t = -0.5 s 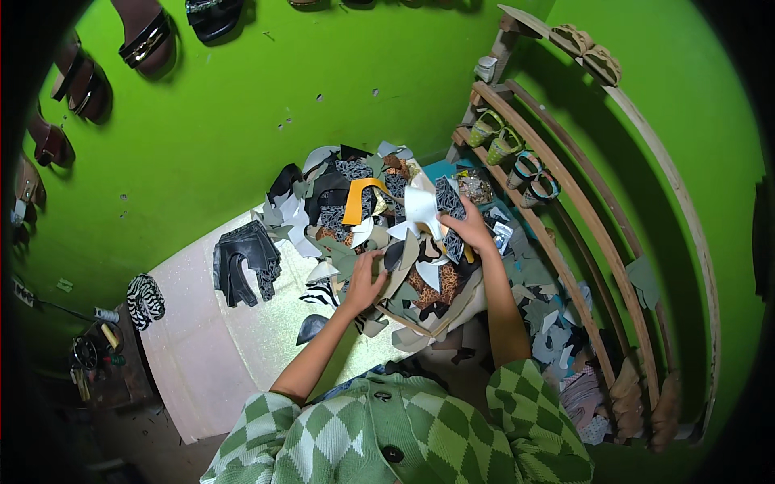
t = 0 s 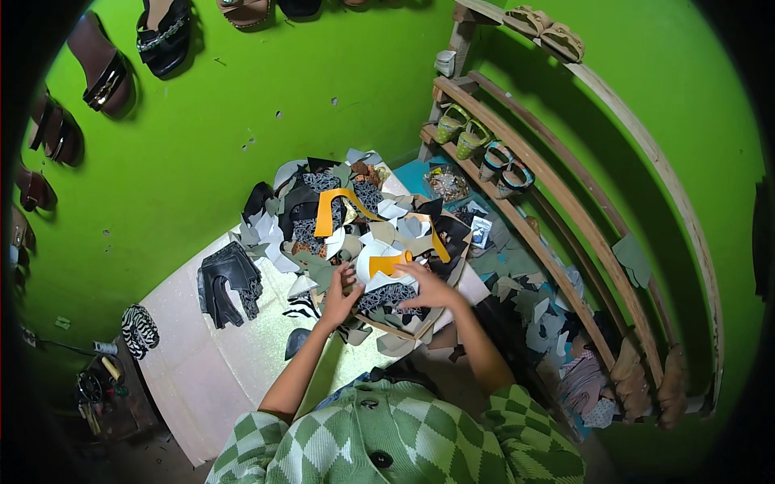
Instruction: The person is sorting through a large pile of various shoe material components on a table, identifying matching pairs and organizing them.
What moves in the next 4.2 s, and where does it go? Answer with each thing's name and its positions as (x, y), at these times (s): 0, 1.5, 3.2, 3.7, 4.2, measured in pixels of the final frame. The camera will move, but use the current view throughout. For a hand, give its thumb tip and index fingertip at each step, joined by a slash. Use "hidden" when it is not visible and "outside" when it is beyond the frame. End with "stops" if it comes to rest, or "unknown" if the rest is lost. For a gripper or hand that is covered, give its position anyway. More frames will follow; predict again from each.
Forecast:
bunch of white, orange and patterned scraps: (385, 276) (347, 273) (348, 254) (401, 272) (406, 278)
left hand: (361, 284)/(348, 264) (326, 272)/(322, 267) (341, 237)/(337, 224) (385, 276)/(384, 261) (377, 295)/(364, 271)
right hand: (404, 302)/(399, 265) (389, 301)/(390, 265) (431, 270)/(445, 250) (469, 250)/(474, 237) (374, 242)/(364, 224)

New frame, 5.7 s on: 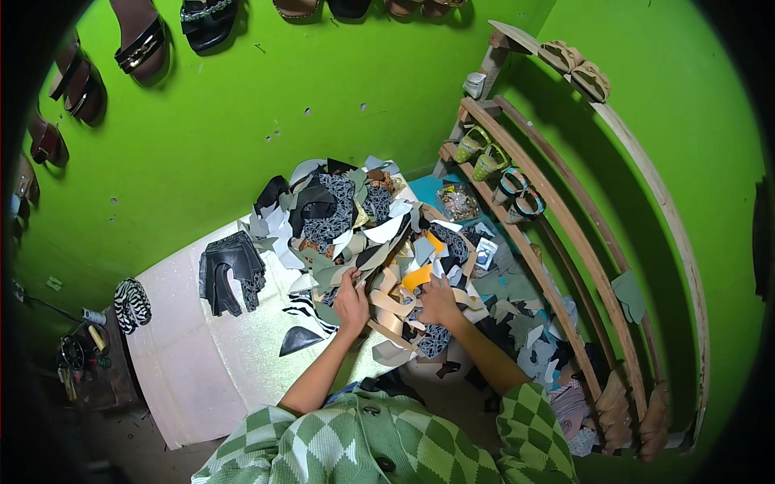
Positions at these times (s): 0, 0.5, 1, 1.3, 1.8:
orange U-shaped cutout: (418, 276) (394, 267) hidden hidden hidden
right hand: (417, 311)/(425, 296) (403, 295)/(399, 288) (388, 293)/(389, 284) (393, 288)/(392, 286) (427, 293)/(421, 292)

